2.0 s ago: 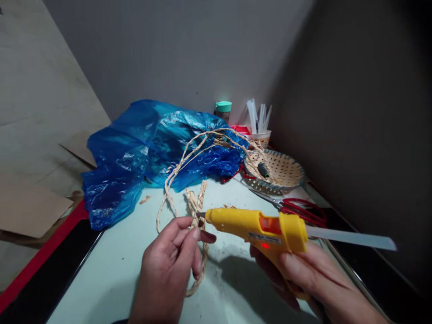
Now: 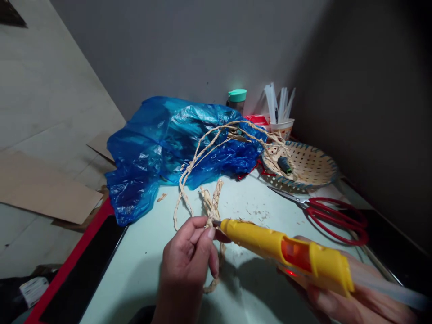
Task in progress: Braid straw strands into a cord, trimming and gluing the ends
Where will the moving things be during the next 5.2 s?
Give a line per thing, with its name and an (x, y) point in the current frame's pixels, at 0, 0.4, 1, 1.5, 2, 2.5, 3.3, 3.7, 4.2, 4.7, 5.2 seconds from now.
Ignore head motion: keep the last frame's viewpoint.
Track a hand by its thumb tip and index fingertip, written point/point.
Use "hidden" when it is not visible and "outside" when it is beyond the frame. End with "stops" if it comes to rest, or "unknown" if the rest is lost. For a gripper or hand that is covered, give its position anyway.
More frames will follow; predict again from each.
yellow hot glue gun: hidden (294, 224) (302, 239) (330, 279) (345, 293) (366, 261) (328, 241) (353, 244) stops
braided straw cord: (215, 243) (217, 231) (207, 240) (209, 301) (212, 307) (208, 269) (243, 268) (266, 268) (269, 260) (256, 285) (254, 281)
left hand: (216, 222)/(216, 228) (218, 219)/(219, 228) (235, 238)/(216, 212) (258, 297)/(212, 240) (254, 294)/(216, 241) (241, 262)/(210, 230) (251, 258)/(257, 255) (270, 258)/(270, 261) (262, 244)/(260, 254) (223, 252)/(236, 245) (238, 258)/(239, 255)

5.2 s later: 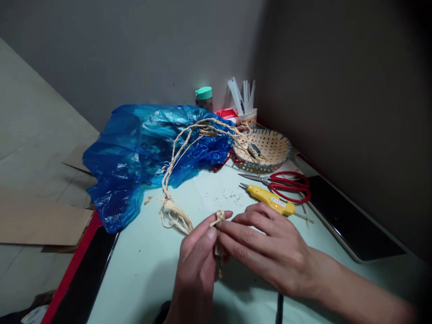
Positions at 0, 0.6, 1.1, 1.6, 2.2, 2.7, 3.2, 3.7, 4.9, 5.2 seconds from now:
braided straw cord: (219, 247) (221, 245) (225, 248) (233, 237) (235, 261) (234, 235) (239, 241) (234, 239) (237, 288) (244, 271)
left hand: (211, 234)/(211, 232) (231, 238)/(220, 214) (236, 243)/(214, 214) (227, 231)/(224, 213) (210, 231)/(212, 263) (232, 236)/(240, 252) (230, 250)/(247, 263) (231, 245)/(239, 243) (233, 234)/(246, 239) (212, 235)/(205, 208)
right hand: (237, 247)/(219, 240) (236, 226)/(228, 209) (230, 226)/(228, 232) (238, 208)/(239, 214) (236, 204)/(239, 211) (234, 224)/(227, 205) (232, 247)/(232, 243) (237, 243)/(234, 221) (234, 225)/(230, 227) (250, 190)/(245, 198)

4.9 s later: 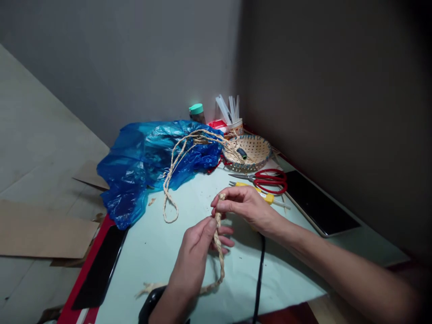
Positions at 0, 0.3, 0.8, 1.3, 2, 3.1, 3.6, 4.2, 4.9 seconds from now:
braided straw cord: (219, 252) (225, 241) (233, 234) (230, 219) (236, 223) (236, 231) (236, 208) (225, 208) (223, 208)
left hand: (217, 215)/(229, 222) (197, 210)/(195, 196) (223, 195)/(225, 196) (224, 186)/(224, 185) (221, 174)/(221, 176) (223, 176)/(222, 183) (234, 192)/(238, 193) (223, 198)/(235, 214) (225, 205)/(231, 211)
right hand: (215, 206)/(214, 210) (227, 180)/(226, 188) (224, 184)/(226, 174) (224, 183)/(225, 187) (217, 193)/(226, 204) (216, 201)/(224, 219) (234, 170)/(227, 181) (233, 195)/(217, 186) (228, 196)/(214, 188)

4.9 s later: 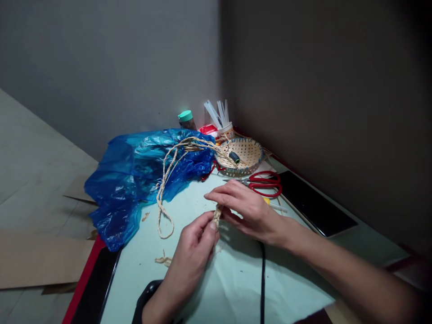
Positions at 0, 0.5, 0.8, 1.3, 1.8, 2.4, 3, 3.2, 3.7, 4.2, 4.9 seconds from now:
braided straw cord: (216, 221) (211, 218) (213, 222) (221, 229) (220, 229) (214, 218) (218, 216) (215, 220) (206, 235) (200, 259) (206, 231)
left hand: (219, 218)/(226, 223) (212, 224)/(220, 209) (211, 233)/(219, 215) (212, 240)/(218, 223) (211, 238)/(221, 231) (216, 222)/(228, 231) (218, 216)/(232, 230) (215, 218)/(225, 234) (208, 226)/(218, 242) (201, 211)/(231, 237) (210, 221)/(219, 235)
right hand: (221, 208)/(205, 201) (215, 212)/(203, 203) (217, 218)/(201, 210) (224, 246)/(204, 216) (221, 242)/(205, 222) (219, 210)/(206, 196) (222, 201)/(215, 202) (222, 194)/(208, 191) (214, 213)/(205, 208) (214, 221)/(209, 224) (217, 220)/(212, 220)

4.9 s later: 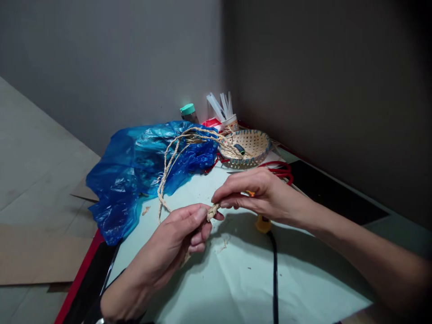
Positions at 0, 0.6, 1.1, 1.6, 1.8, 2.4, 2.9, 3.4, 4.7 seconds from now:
braided straw cord: (208, 218) (216, 213) (213, 210) (209, 206) (209, 207) (212, 237) (217, 242) (215, 243) (188, 251)
left hand: (213, 208)/(223, 223) (215, 214)/(224, 229) (211, 214)/(221, 228) (209, 210)/(217, 221) (208, 210)/(216, 222) (210, 216)/(221, 235) (208, 203)/(206, 210) (207, 201)/(205, 202) (193, 213)/(197, 220)
right hand: (221, 205)/(214, 206) (220, 198)/(210, 198) (221, 187)/(215, 191) (217, 194)/(209, 192) (214, 199)/(205, 192) (217, 205)/(205, 199) (215, 220)/(197, 209) (210, 209)/(214, 223) (257, 188)/(276, 202)

